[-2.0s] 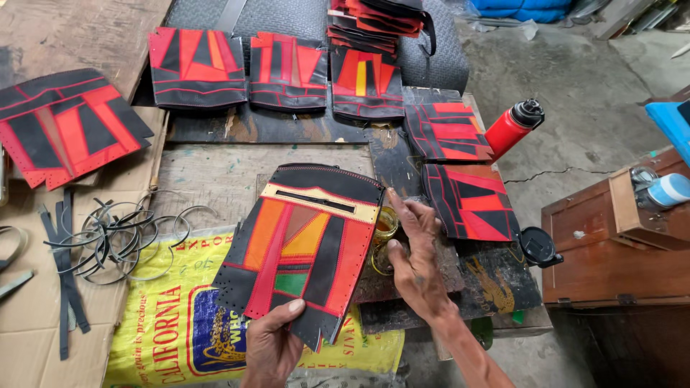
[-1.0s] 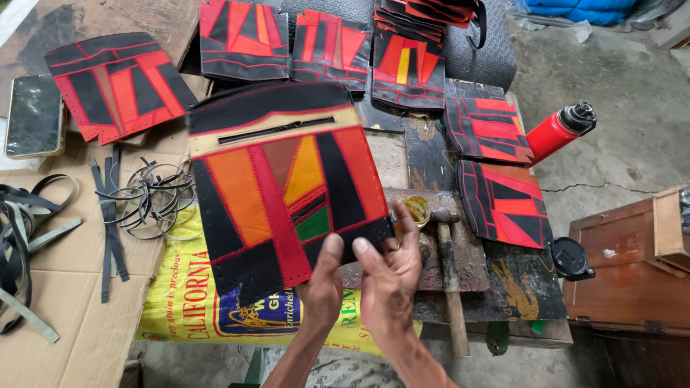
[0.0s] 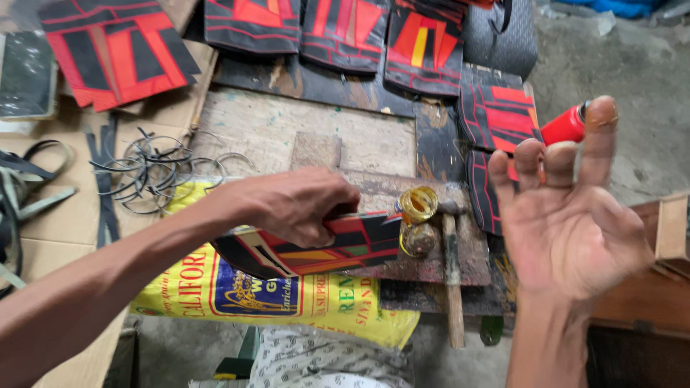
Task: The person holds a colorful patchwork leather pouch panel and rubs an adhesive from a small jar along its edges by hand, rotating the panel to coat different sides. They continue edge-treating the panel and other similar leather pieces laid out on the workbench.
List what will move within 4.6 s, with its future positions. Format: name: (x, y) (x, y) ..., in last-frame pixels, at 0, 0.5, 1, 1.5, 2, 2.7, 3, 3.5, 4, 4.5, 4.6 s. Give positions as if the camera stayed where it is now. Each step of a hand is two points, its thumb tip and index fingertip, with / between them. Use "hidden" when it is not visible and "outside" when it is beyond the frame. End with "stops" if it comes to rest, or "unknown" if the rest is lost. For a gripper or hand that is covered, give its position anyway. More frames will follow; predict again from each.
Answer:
patchwork leather pouch panel with zipper: (307, 248) (308, 245) (310, 240) (309, 247) (314, 265) (313, 263) (312, 263) (310, 263) (307, 260) (304, 249) (303, 245)
left hand: (326, 241)/(335, 220) (320, 220)/(324, 207) (331, 211)/(326, 196) (334, 212)/(334, 203) (344, 217)/(344, 212) (345, 214)/(343, 212) (345, 218)/(347, 213) (345, 217)/(347, 210) (339, 217)/(339, 215) (330, 217)/(332, 202) (328, 219)/(331, 205)
right hand: (569, 214)/(585, 123) (447, 222)/(419, 206) (451, 217)/(428, 211) (448, 210)/(431, 213) (415, 239)/(396, 206) (434, 233)/(416, 199) (383, 259)/(388, 201) (375, 266)/(379, 204) (408, 239)/(385, 198) (452, 209)/(450, 182) (461, 218)/(434, 206)

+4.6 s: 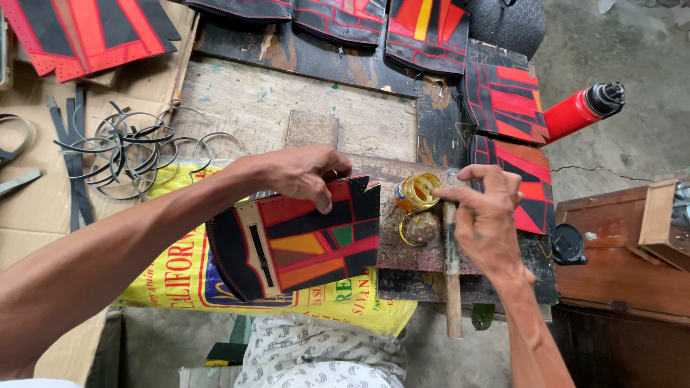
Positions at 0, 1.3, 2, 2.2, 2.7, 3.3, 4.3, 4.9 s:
patchwork leather pouch panel with zipper: (295, 237) (316, 273) (315, 271) stops
left hand: (323, 209)/(327, 193) (350, 239)/(368, 232) stops
right hand: (466, 209)/(438, 196) (421, 244)/(404, 221) (414, 244)/(401, 222) (412, 247)/(396, 226) (416, 249)/(403, 225) (410, 255)/(396, 231) (421, 252)/(408, 226) (428, 243)/(417, 221)

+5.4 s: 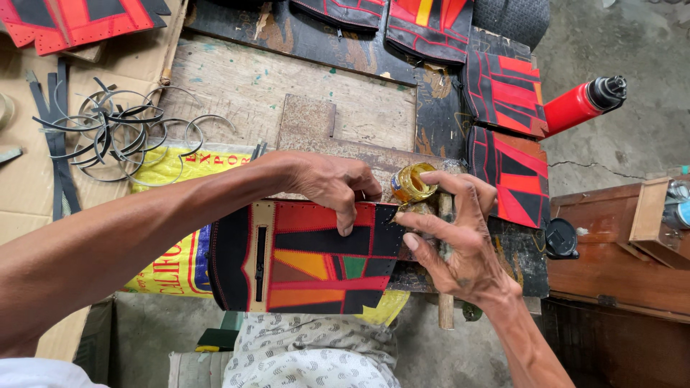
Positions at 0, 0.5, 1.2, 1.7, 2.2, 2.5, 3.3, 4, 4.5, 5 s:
patchwork leather pouch panel with zipper: (303, 259) (302, 258) (303, 258) (302, 258) (300, 260) (300, 259) (300, 254) (300, 256) (299, 256) (310, 239)
left hand: (343, 233)/(361, 223) (342, 234)/(360, 224) (343, 233)/(361, 224) (342, 233)/(360, 223) (341, 235)/(357, 226) (339, 236)/(357, 227) (338, 231)/(354, 219) (338, 236)/(356, 225) (340, 237)/(357, 227) (336, 220)/(351, 207)
right hand: (411, 239)/(402, 221) (405, 241)/(396, 226) (405, 253)/(393, 231) (426, 246)/(416, 221) (416, 237)/(410, 221) (421, 236)/(412, 221) (415, 282)/(389, 219) (435, 243)/(403, 224) (446, 224)/(417, 226) (411, 239)/(446, 178)

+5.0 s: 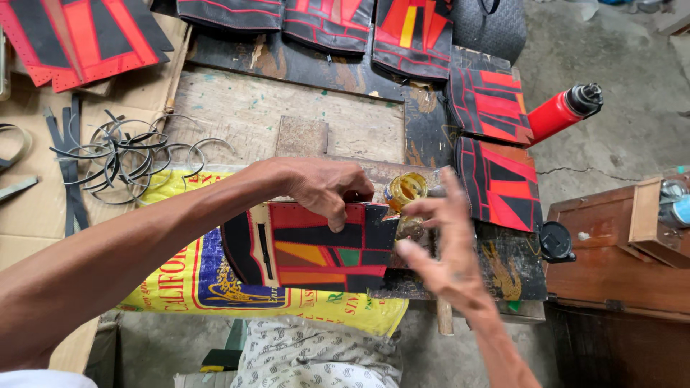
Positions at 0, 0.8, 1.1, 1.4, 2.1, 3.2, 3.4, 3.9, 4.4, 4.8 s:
patchwork leather pouch panel with zipper: (309, 248) (315, 244) (311, 251) (312, 248) (321, 259) (289, 246) (285, 247) (284, 249) (299, 231) (302, 232)
left hand: (333, 228)/(347, 216) (291, 340)/(319, 304) (314, 303)/(320, 278) (314, 292)/(314, 267) (300, 303)/(306, 273) (249, 284)/(263, 272) (247, 285)/(258, 272) (256, 288)/(264, 255) (289, 272)/(292, 253) (292, 273)/(294, 252)
right hand: (406, 243)/(435, 182) (379, 237)/(416, 177) (381, 239)/(422, 175) (395, 235)/(436, 178) (443, 216)/(429, 196) (441, 204)/(420, 199) (441, 202)/(420, 200) (434, 228)/(423, 223) (378, 233)/(396, 202) (377, 229)/(391, 197)

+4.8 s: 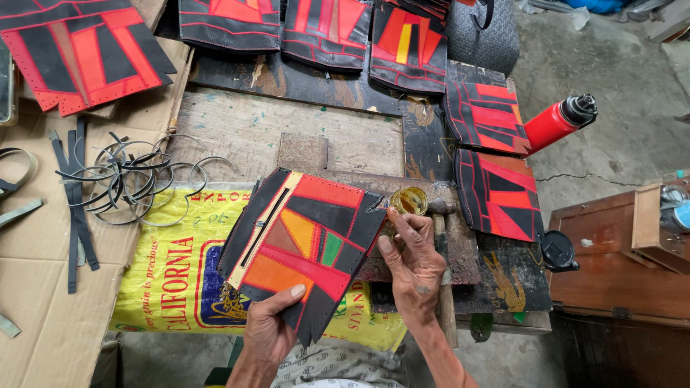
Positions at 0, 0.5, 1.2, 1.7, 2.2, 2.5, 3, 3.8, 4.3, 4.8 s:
patchwork leather pouch panel with zipper: (304, 247) (305, 245) (306, 244) (299, 238) (292, 234) (288, 232) (305, 223) (315, 215) (316, 222) (316, 215)
left hand: (295, 289)/(296, 267) (299, 288)/(300, 263) (298, 285)/(298, 261) (296, 277)/(294, 254) (294, 284)/(297, 258) (287, 279)/(303, 269) (309, 267)/(316, 261) (316, 260)/(322, 255) (318, 267)/(324, 261) (319, 260)/(327, 253)
right hand: (379, 243)/(393, 211) (385, 237)/(391, 210) (391, 232)/(386, 212) (408, 247)/(387, 239) (439, 223)/(409, 209) (446, 220)/(422, 217) (425, 214)/(413, 208) (390, 234)/(379, 209) (412, 211)/(399, 188) (393, 232)/(382, 204)

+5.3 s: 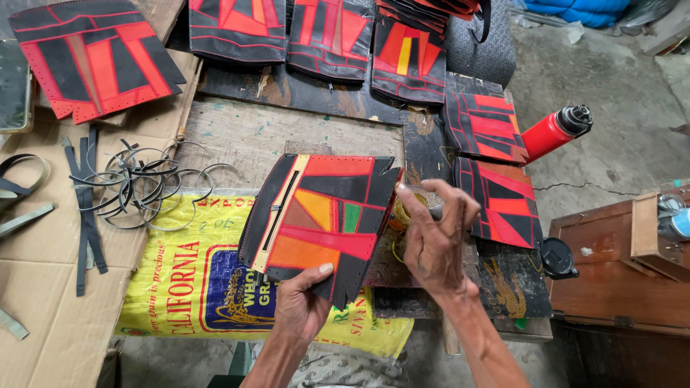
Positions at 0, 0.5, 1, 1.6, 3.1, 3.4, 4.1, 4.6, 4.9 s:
patchwork leather pouch panel with zipper: (320, 221) (320, 221) (304, 208) (306, 207) (317, 202) (318, 204) (323, 210) (297, 214) (288, 223)
left hand: (323, 266)/(330, 259) (325, 266)/(327, 249) (313, 253)/(315, 233) (312, 255)/(321, 238) (328, 239)/(335, 235) (329, 242)/(338, 238) (330, 251)/(335, 242) (310, 258)/(317, 251) (312, 272)/(309, 250)
right hand: (422, 217)/(401, 187) (410, 220)/(401, 186) (454, 224)/(424, 209) (446, 224)/(424, 224) (390, 273)/(361, 262) (396, 256)/(375, 223) (410, 232)/(393, 190) (448, 226)/(423, 215) (438, 227)/(411, 216)

